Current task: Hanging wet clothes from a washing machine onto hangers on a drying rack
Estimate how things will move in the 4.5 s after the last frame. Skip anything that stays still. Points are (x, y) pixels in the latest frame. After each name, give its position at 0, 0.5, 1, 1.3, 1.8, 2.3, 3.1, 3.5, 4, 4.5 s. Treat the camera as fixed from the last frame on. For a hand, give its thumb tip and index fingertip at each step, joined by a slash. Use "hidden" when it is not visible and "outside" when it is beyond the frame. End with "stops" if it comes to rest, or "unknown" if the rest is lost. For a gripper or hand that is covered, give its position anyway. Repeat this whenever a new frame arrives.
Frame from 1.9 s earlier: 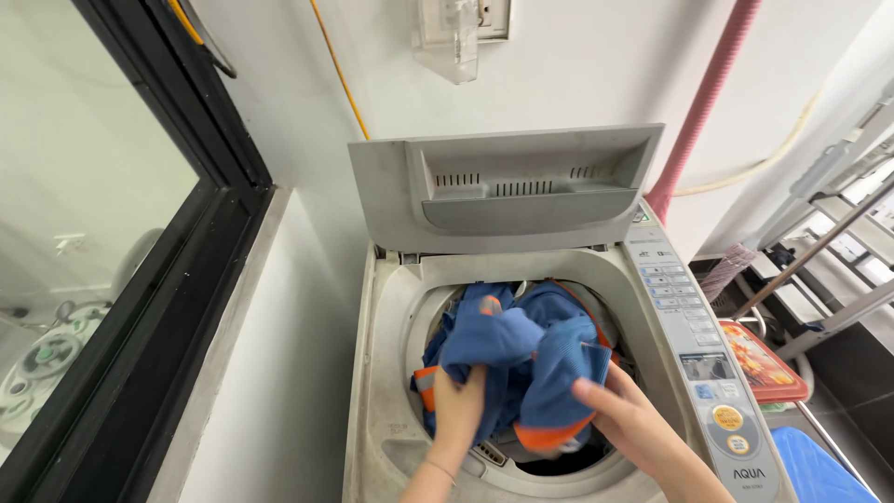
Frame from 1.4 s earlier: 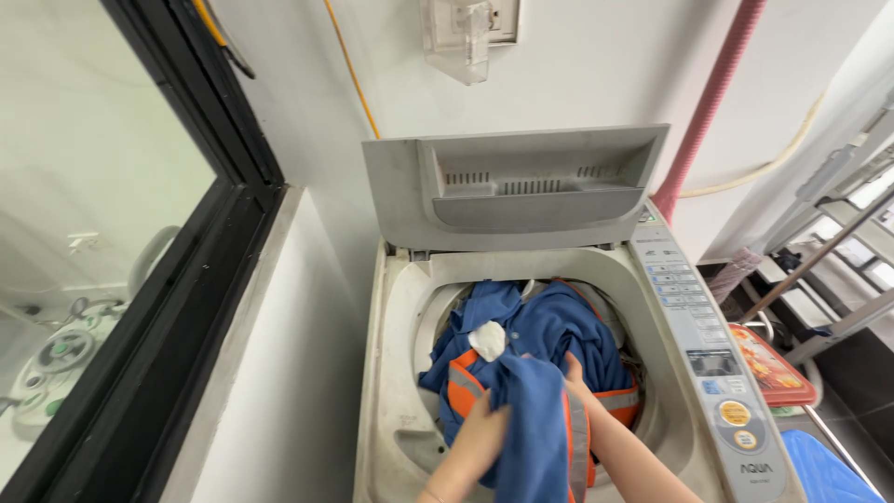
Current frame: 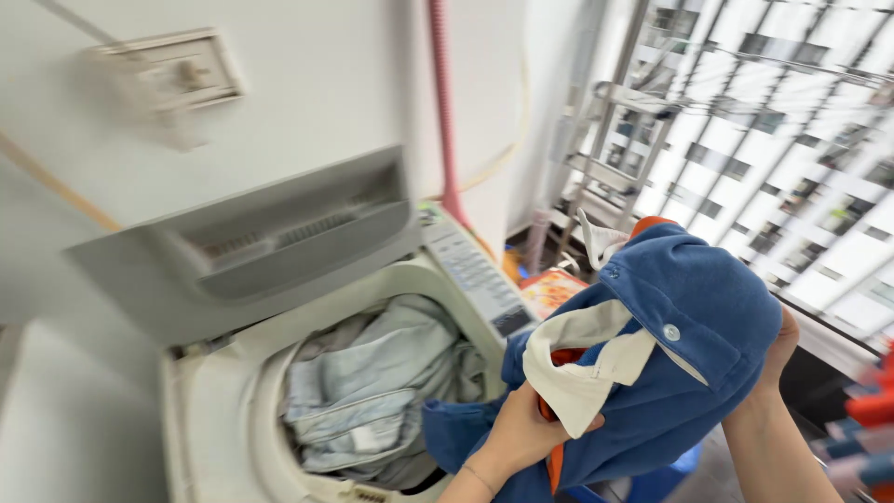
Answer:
blue polo shirt with white collar and orange stripes: (650, 356) outside outside outside (778, 358) (867, 361) outside outside outside (851, 358)
left hand: (601, 418)/(582, 370) outside/(817, 365) outside outside (865, 237)/(873, 229) (798, 313)/(869, 328) outside outside outside (839, 271)/(841, 268)
right hand: (703, 339)/(695, 322) outside outside outside (835, 342)/(823, 357) outside outside outside outside outside

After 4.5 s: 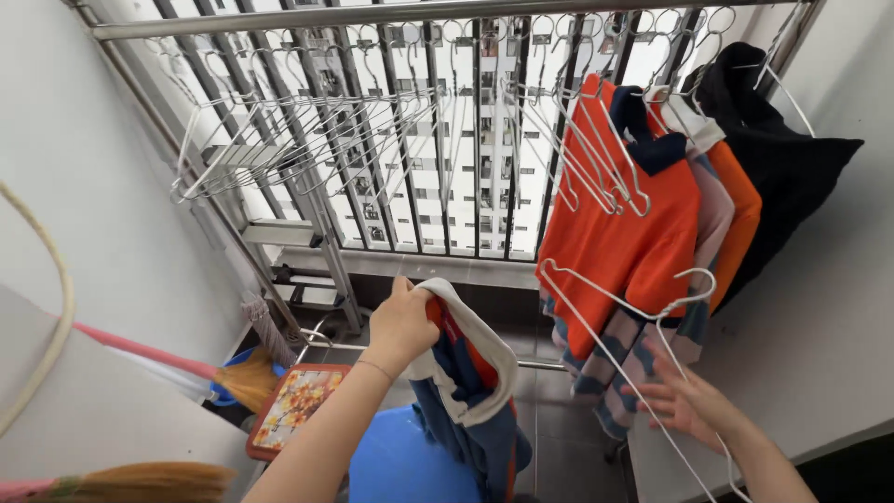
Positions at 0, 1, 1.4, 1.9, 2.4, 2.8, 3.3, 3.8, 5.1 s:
blue polo shirt with white collar and orange stripes: (472, 405) (392, 314) (395, 403) (357, 425) (366, 436) (400, 441) (543, 408) (637, 412) (608, 273)
white wire hanger: (643, 349) (516, 324) (532, 374) (396, 324) (295, 356) (379, 367) (585, 307) (696, 326) (663, 167)
left hand: (425, 323)/(429, 313) (493, 353)/(506, 321) (396, 338)/(367, 348) (226, 400)/(194, 426) (220, 430)/(208, 432) (249, 429)/(235, 431) (367, 345)/(353, 336) (551, 348)/(555, 332) (606, 185)/(599, 205)
right hand: (657, 359)/(649, 345) (560, 337)/(524, 343) (574, 293)/(532, 335) (509, 289)/(514, 304) (386, 389)/(402, 399) (498, 315)/(466, 301) (692, 308)/(687, 309) (802, 400)/(796, 389) (685, 243)/(682, 232)

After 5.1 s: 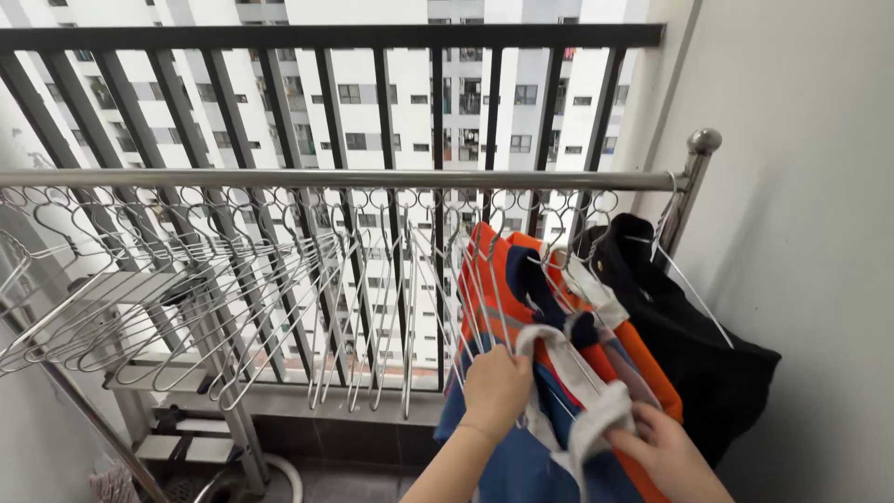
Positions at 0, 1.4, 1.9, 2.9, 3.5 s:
blue polo shirt with white collar and orange stripes: (538, 440) (526, 424) stops
left hand: (517, 356)/(512, 378) (489, 402)/(490, 397) outside unknown
right hand: (608, 428)/(605, 407) (567, 378)/(559, 373) outside unknown

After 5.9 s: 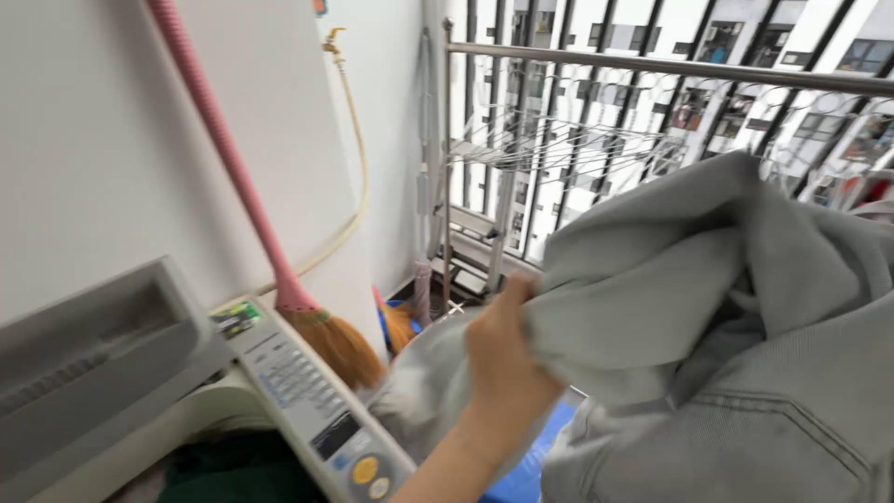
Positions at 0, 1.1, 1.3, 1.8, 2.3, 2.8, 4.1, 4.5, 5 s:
light grey jeans: (684, 349) (695, 373) (673, 361) (619, 385) (704, 384) (769, 372) (775, 223) (760, 232) (741, 247)
white wire hanger: hidden hidden hidden (860, 217) (860, 217) (860, 217) (831, 236) (848, 230) (866, 233)
left hand: (573, 352)/(538, 314) (646, 492)/(602, 419) (600, 449)/(588, 445) (633, 287)/(619, 301) (731, 308)/(701, 305) (748, 320)/(746, 308) (725, 192)/(713, 183) (715, 202)/(702, 195) (706, 223)/(694, 218)
right hand: (888, 397)/(877, 359) (716, 323)/(713, 307) (690, 287)/(686, 288) (679, 353)/(658, 290) (695, 340)/(693, 287) (765, 301)/(720, 304) (846, 226)/(856, 226) (843, 233)/(861, 247) (869, 230)/(863, 257)

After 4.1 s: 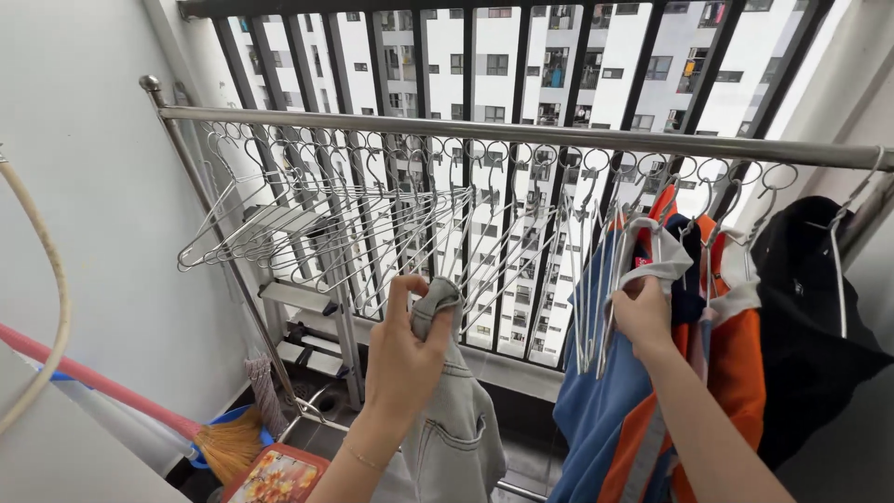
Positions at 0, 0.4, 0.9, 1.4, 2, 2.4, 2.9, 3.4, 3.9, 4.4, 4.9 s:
light grey jeans: (454, 412) (451, 415) (437, 445) outside outside outside outside outside outside outside outside
white wire hanger: (612, 293) (623, 287) (635, 294) (661, 286) (740, 445) outside (553, 490) (499, 473) outside outside outside
left hand: (448, 311)/(431, 302) (445, 321)/(430, 313) (435, 357)/(424, 349) (456, 438)/(439, 408) (436, 397)/(420, 375) (399, 389)/(382, 432) (313, 409)/(331, 437) (265, 466)/(290, 451) (217, 473)/(247, 481) outside outside
right hand: (615, 289)/(627, 284) (614, 300)/(635, 310) (632, 299)/(633, 329) (665, 307)/(670, 340) outside outside outside outside (580, 490)/(551, 461) outside outside

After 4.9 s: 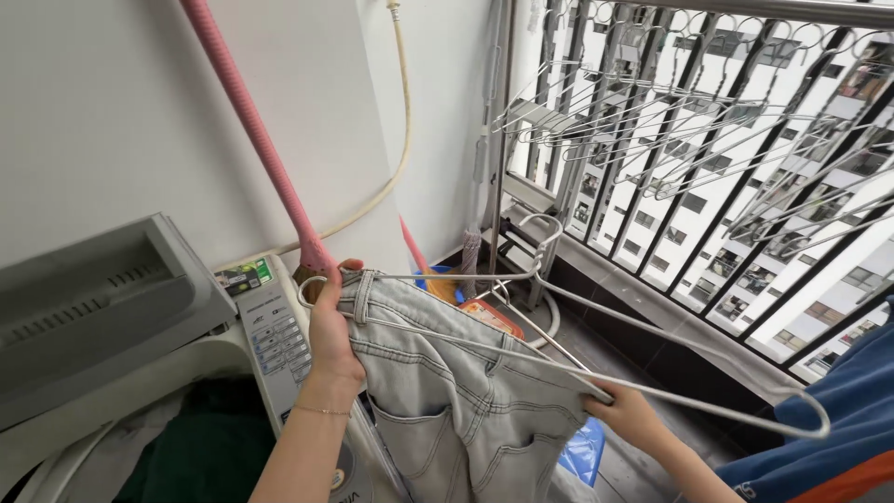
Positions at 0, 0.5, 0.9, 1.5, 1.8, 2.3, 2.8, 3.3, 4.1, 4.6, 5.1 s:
light grey jeans: (461, 405) (485, 401) (490, 409) (501, 403) (586, 429) outside outside outside outside (875, 355) (875, 355)
white wire hanger: (538, 321) (526, 335) (505, 325) (534, 308) (650, 348) outside outside outside outside outside hidden
left hand: (335, 265)/(360, 269) (349, 250)/(376, 255) (323, 242)/(350, 248) (348, 242)/(378, 248) (473, 224)/(497, 236) (790, 329)/(780, 324) outside outside outside outside (743, 331)/(765, 313)
right hand: (579, 399)/(569, 387) (660, 404)/(668, 422) (728, 429)/(729, 424) (697, 427)/(705, 399) (735, 403)/(703, 391) outside outside outside outside outside (881, 315)/(870, 305)

